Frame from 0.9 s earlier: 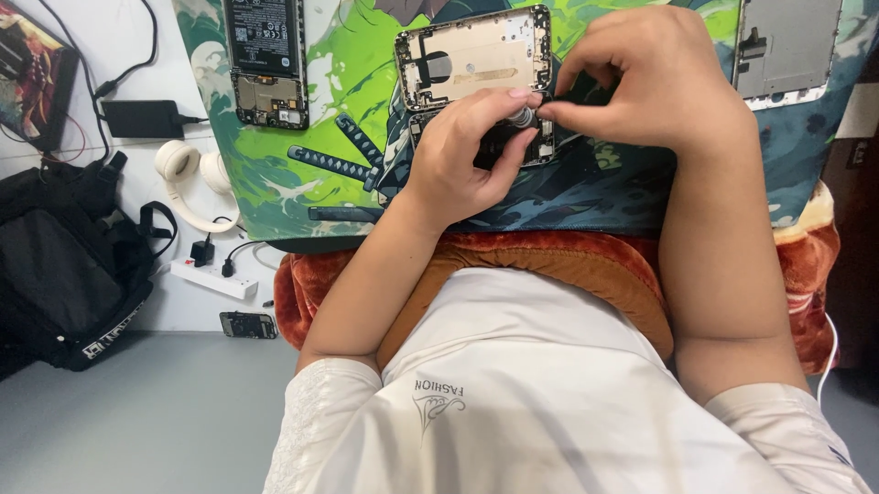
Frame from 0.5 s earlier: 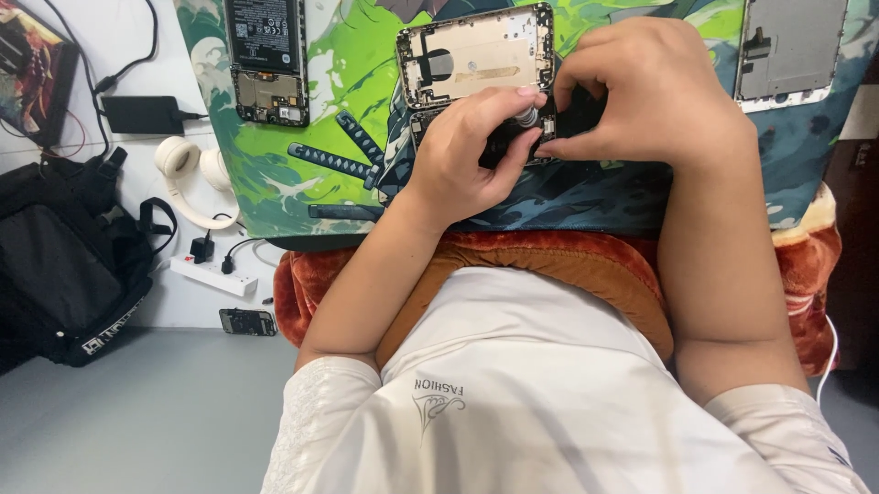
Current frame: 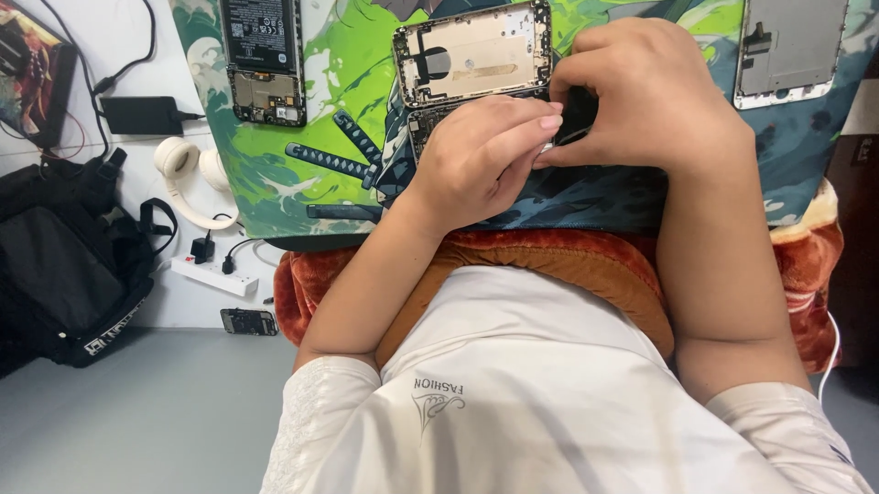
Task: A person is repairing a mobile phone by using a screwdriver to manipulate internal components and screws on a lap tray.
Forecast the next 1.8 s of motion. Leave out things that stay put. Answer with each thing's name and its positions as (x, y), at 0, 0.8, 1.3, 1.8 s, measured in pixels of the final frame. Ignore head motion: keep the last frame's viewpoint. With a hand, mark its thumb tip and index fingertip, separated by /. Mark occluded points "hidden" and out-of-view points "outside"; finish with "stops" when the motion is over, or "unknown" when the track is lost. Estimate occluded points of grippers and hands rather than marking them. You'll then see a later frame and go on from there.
left hand: (535, 138)/(552, 123) (568, 142)/(569, 140) (544, 127)/(552, 135) (559, 143)/(574, 115)
right hand: (535, 156)/(570, 108) (552, 136)/(565, 113) (536, 138)/(571, 107) (552, 139)/(582, 107)

